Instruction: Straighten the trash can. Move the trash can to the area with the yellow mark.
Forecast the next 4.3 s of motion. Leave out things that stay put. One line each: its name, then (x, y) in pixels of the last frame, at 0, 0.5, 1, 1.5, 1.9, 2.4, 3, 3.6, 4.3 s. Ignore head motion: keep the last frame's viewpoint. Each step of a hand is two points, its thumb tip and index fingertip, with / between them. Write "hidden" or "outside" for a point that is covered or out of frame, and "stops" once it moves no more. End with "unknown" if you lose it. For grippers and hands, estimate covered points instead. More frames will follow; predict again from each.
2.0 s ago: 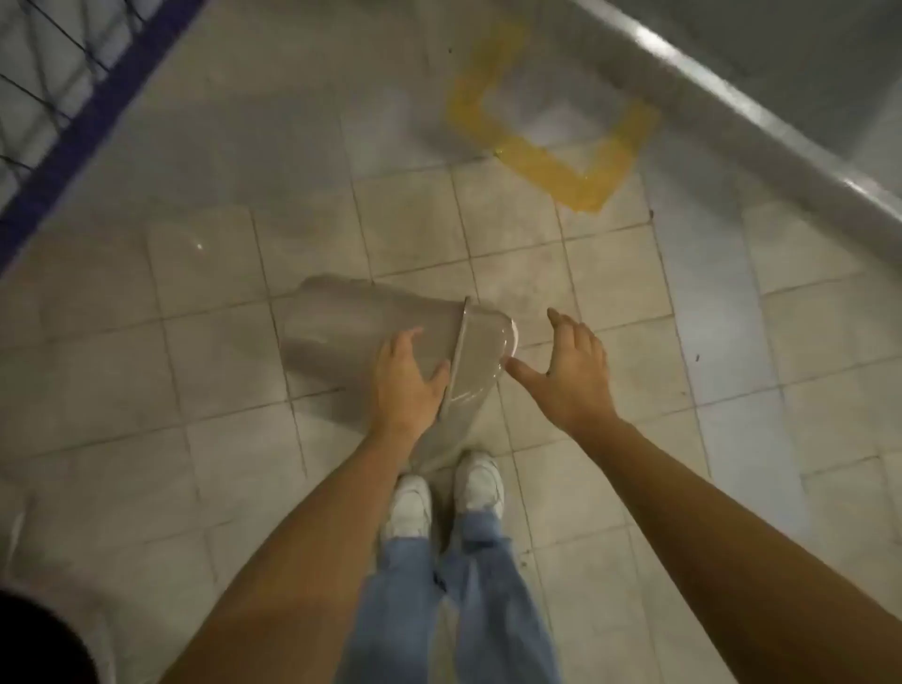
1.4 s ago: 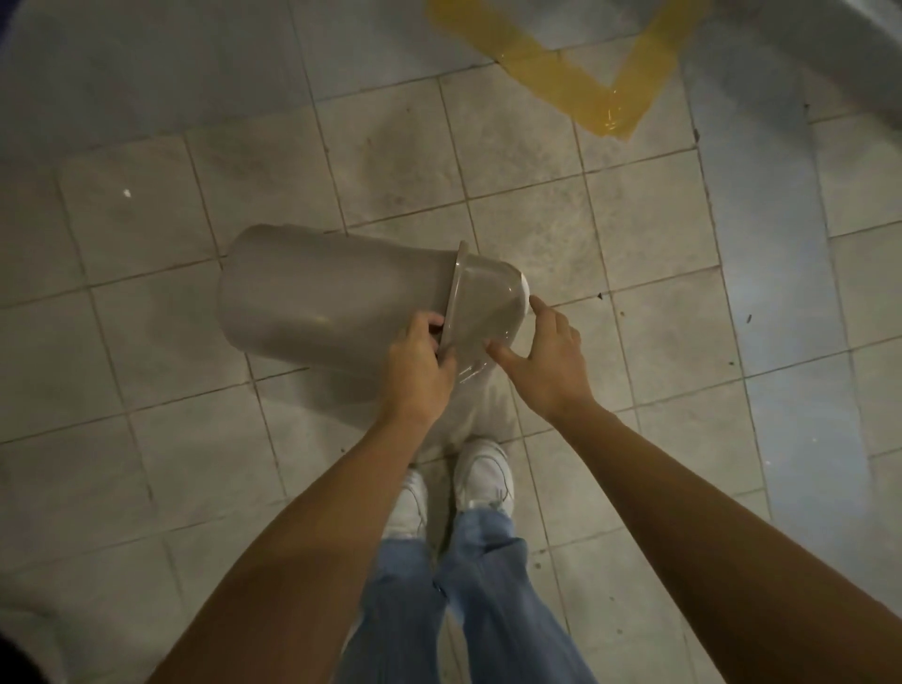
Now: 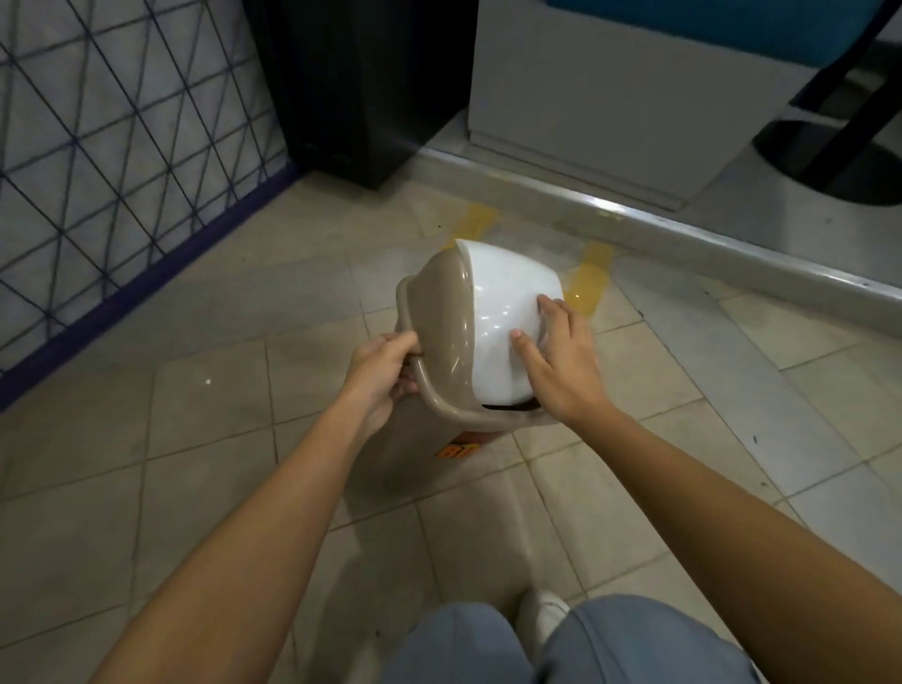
beige trash can with white swing lid: (462, 369) (468, 381) (463, 381) (479, 382) (490, 360) (511, 304) (515, 268) (519, 261) (523, 227)
left hand: (421, 349)/(415, 349) (394, 383)/(401, 373) (383, 384)/(384, 361) (442, 442)/(400, 341) (445, 410)/(416, 328) (468, 346)/(442, 283) (475, 312)/(453, 253) (478, 305)/(455, 237) (483, 264)/(472, 205)
right hand: (516, 328)/(544, 292) (539, 350)/(558, 313) (519, 375)/(544, 335) (517, 424)/(557, 343) (521, 406)/(565, 332) (536, 344)/(576, 285) (539, 312)/(572, 262) (539, 306)/(567, 246) (538, 267)/(573, 217)

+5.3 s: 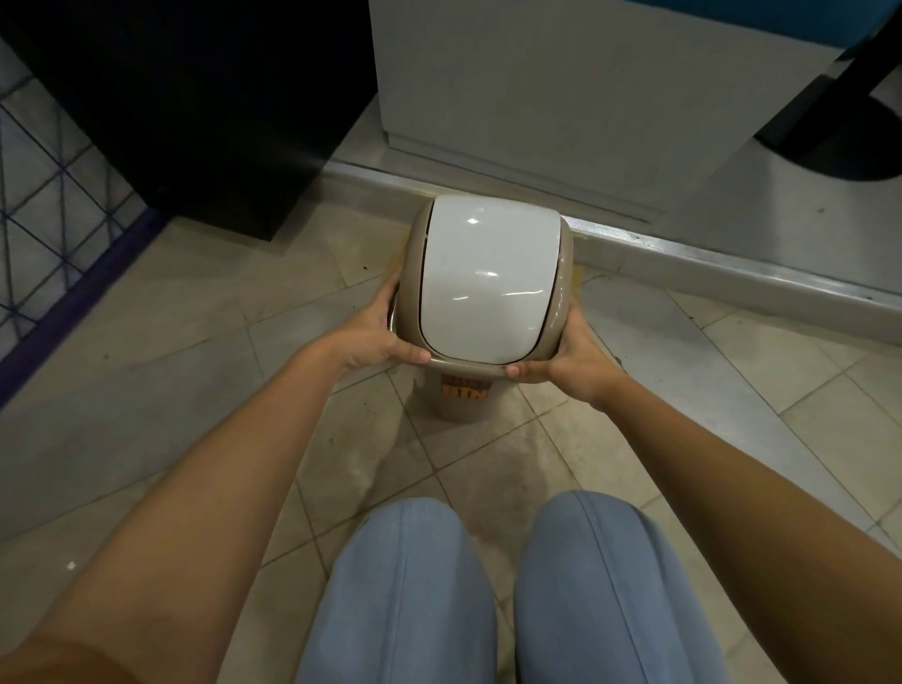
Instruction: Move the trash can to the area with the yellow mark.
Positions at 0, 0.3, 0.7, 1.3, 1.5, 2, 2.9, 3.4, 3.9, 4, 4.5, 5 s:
beige trash can with white swing lid: (479, 310) (480, 290) (485, 275) (490, 244) (492, 237) (494, 217) (498, 207) (507, 187) (511, 180) stops
left hand: (429, 363)/(411, 271) (434, 339)/(409, 257) (445, 321)/(417, 236) (447, 282)/(418, 220) (449, 273)/(418, 213) (453, 249)/(424, 196) (428, 213)/(428, 189) (439, 182)/(441, 168) (440, 175)/(445, 161) (439, 173)/(445, 160) (433, 184)/(436, 159) (434, 185)/(435, 162)
right hand: (504, 375)/(547, 286) (506, 353)/(544, 278) (513, 330)/(551, 266) (508, 299)/(552, 238) (509, 289)/(554, 229) (513, 263)/(559, 214) (556, 252)/(572, 206) (559, 233)/(583, 196) (557, 224)/(581, 187) stops

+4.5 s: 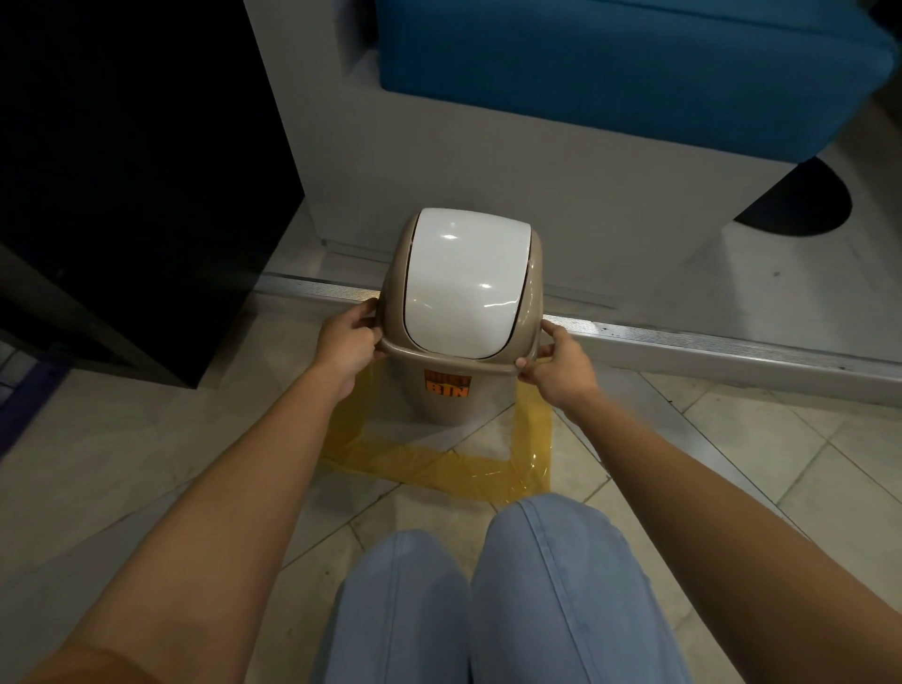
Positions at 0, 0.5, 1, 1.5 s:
left hand: (378, 330)/(378, 298) (378, 330)/(377, 300) (411, 356)/(376, 308) (412, 354)/(380, 308)
right hand: (519, 364)/(539, 320) (518, 361)/(541, 318) (494, 374)/(534, 318) (496, 372)/(532, 323)

